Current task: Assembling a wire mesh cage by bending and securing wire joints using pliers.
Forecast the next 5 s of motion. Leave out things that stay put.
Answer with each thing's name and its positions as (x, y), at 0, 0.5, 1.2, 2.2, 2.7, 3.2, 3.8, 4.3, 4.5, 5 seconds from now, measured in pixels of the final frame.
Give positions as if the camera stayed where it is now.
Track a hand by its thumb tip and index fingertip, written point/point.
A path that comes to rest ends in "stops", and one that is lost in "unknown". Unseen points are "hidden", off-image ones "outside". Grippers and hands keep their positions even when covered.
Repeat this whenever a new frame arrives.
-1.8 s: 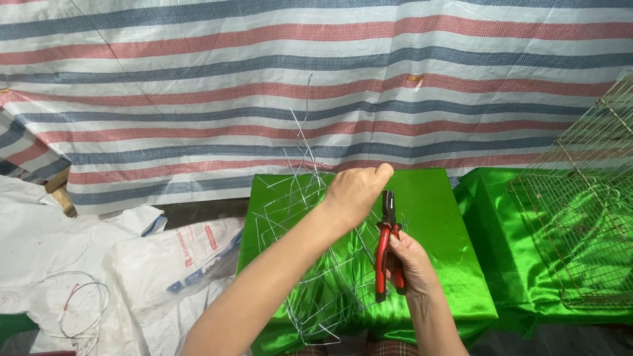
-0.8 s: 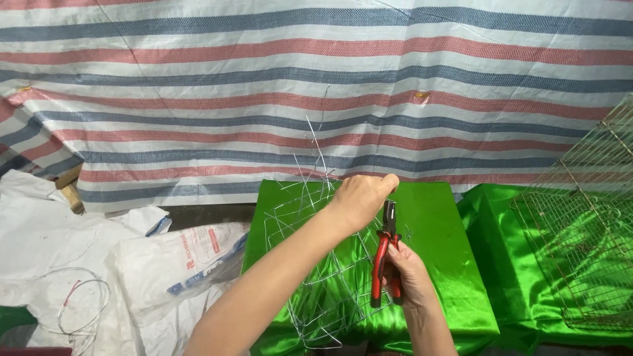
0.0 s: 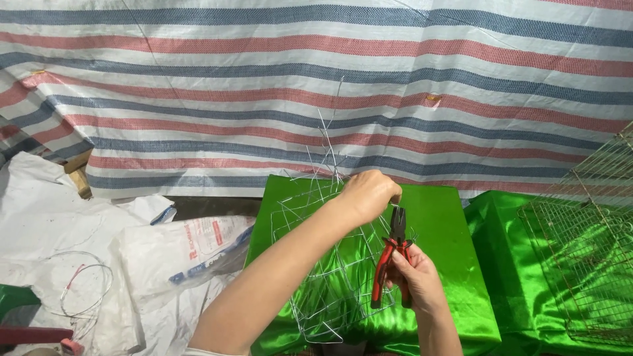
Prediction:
left hand: (383, 203)/(397, 202) (380, 202)/(401, 195) (382, 198)/(401, 194) (380, 195)/(396, 192) (382, 198)/(401, 190) (386, 201)/(402, 191) (388, 202)/(404, 190) (389, 203)/(396, 203) (395, 207)/(395, 204) (395, 209)/(385, 211)
right hand: (391, 255)/(390, 254) (392, 255)/(391, 254) (398, 250)/(393, 251) (394, 248)/(390, 249) (395, 245)/(379, 236) (401, 247)/(379, 234) (396, 253)/(377, 237) (392, 256)/(377, 239) (392, 253)/(377, 238) (397, 262)/(381, 242)

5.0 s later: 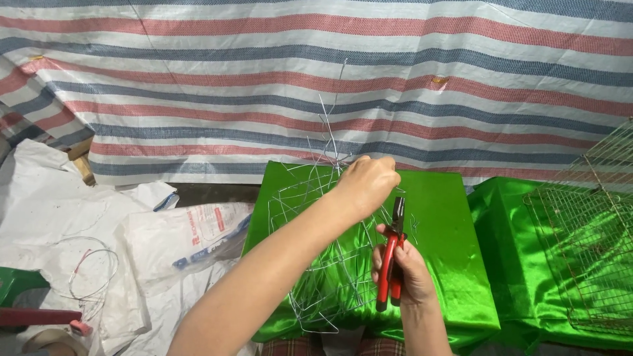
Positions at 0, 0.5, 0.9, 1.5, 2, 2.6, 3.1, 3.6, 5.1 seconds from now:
red-handled pliers: (394, 246) (398, 243) (396, 243) (393, 241) (412, 249) (397, 240) (399, 239) (396, 242) (392, 235)
left hand: (392, 195)/(382, 197) (393, 195)/(396, 187) (389, 194)/(394, 187) (386, 192)/(389, 191) (390, 189)/(393, 190) (386, 187)/(384, 194) (384, 188)/(394, 187) (383, 183)/(391, 185) (386, 187)/(395, 187)
right hand: (393, 248)/(378, 229) (402, 237)/(386, 234) (395, 242)/(389, 242) (387, 241)/(385, 243) (402, 252)/(401, 247) (389, 252)/(390, 245) (394, 251)/(393, 248) (389, 254)/(390, 251) (386, 246)/(388, 245)

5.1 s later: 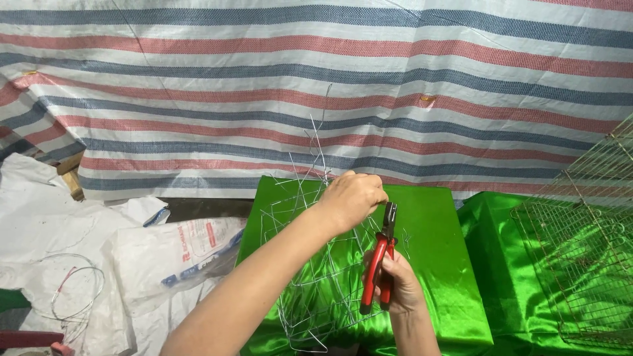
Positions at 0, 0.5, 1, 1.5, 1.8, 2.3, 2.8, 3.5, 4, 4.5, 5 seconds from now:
red-handled pliers: (384, 251) (384, 252) (386, 251) (387, 250) (388, 246) (392, 255) (389, 255) (390, 258) (413, 268) (419, 271) (407, 274)
unfinished silver wire cage: (316, 257) (317, 258) (318, 259) (319, 259) (319, 258) (321, 260) (321, 260) (320, 259) (325, 265) stops
left hand: (378, 204)/(386, 204) (377, 201)/(382, 208) (376, 205)/(379, 210) (377, 205)/(378, 210) (380, 200)/(377, 202) (385, 202)/(373, 206) (380, 203)/(371, 207) (380, 199)/(373, 205) (389, 222)/(381, 228) (388, 218)/(379, 232) (368, 212)/(374, 225)
right hand: (379, 263)/(381, 262) (381, 267)/(380, 260) (374, 265)/(376, 265) (378, 265)/(379, 263) (378, 260)/(376, 256) (383, 274)/(383, 266) (383, 276)/(383, 262) (386, 284)/(377, 262) (404, 277)/(394, 266) (407, 277)/(398, 268) (401, 281)/(394, 282)

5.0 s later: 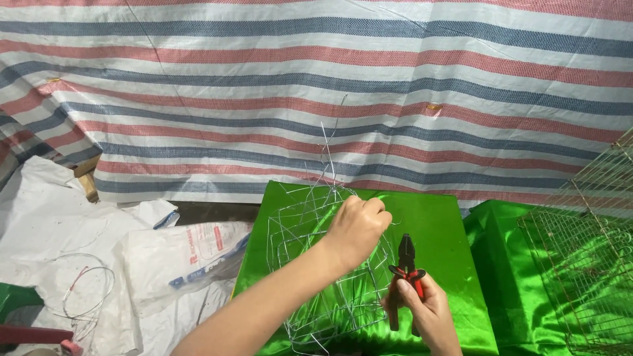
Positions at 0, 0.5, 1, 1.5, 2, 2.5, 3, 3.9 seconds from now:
red-handled pliers: (407, 278) (399, 267) (388, 262) stops
left hand: (368, 216)/(374, 228) (378, 205)/(387, 215) (374, 203)/(383, 214) (377, 201)/(385, 213) (381, 206)/(389, 210) (379, 208)/(387, 203) (379, 205)/(386, 207) (377, 205)/(383, 208)
right hand: (400, 284)/(393, 286) (391, 280)/(392, 274) (380, 271)/(381, 267) (381, 267)/(380, 264) (379, 271)/(381, 267) (381, 275)/(386, 275) (375, 272)/(381, 273) (378, 275)/(374, 269)

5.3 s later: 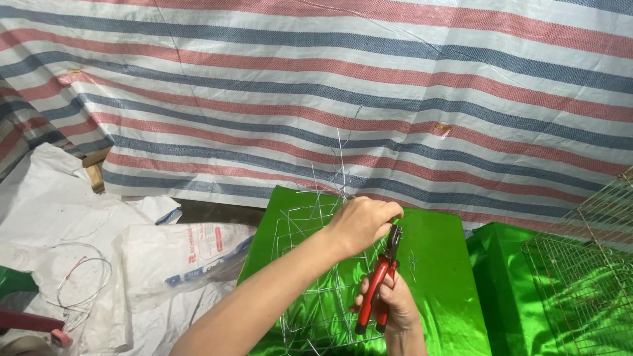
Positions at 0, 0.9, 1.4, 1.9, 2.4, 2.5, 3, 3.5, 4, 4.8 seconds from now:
red-handled pliers: (384, 270) (385, 267) (406, 267) (396, 273) (388, 276) (390, 276) (389, 264) stops
left hand: (390, 221)/(399, 218) (389, 220)/(397, 214) (383, 220)/(391, 215) (387, 208)/(393, 219) (380, 204)/(382, 220) stops
right hand: (378, 289)/(375, 279) (377, 289)/(376, 279) (386, 276)/(389, 267) (382, 282)/(375, 285) (380, 285)/(380, 279) (380, 285)/(381, 277) (380, 272)/(386, 269) (381, 267)/(384, 265) (386, 265)/(386, 264) (386, 266)/(385, 266)

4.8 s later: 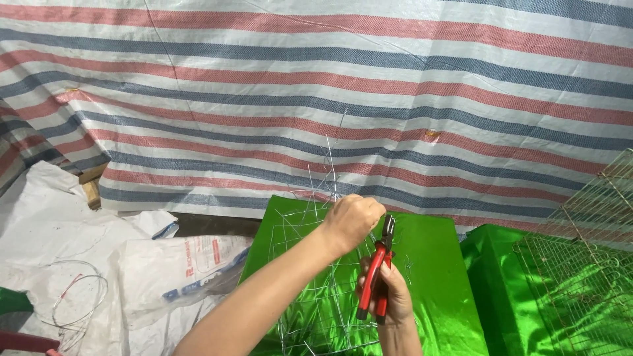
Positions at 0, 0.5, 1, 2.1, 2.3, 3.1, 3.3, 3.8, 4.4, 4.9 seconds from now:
left hand: (373, 206)/(374, 223) (373, 209)/(374, 225) (376, 208)/(375, 224) (373, 210)/(373, 228) (371, 211)/(372, 228) (375, 212)/(376, 228) (379, 217)/(380, 222) (380, 217)/(378, 223) (377, 211)/(375, 223) (376, 212)/(372, 227)
right hand: (377, 266)/(377, 266) (380, 267)/(377, 265) (380, 265)/(374, 261) (379, 268)/(373, 263) (380, 268)/(373, 263) (373, 266)/(369, 265) (371, 265)/(369, 262) (367, 266)/(365, 263) (367, 265)/(367, 262) (365, 269)/(360, 267)

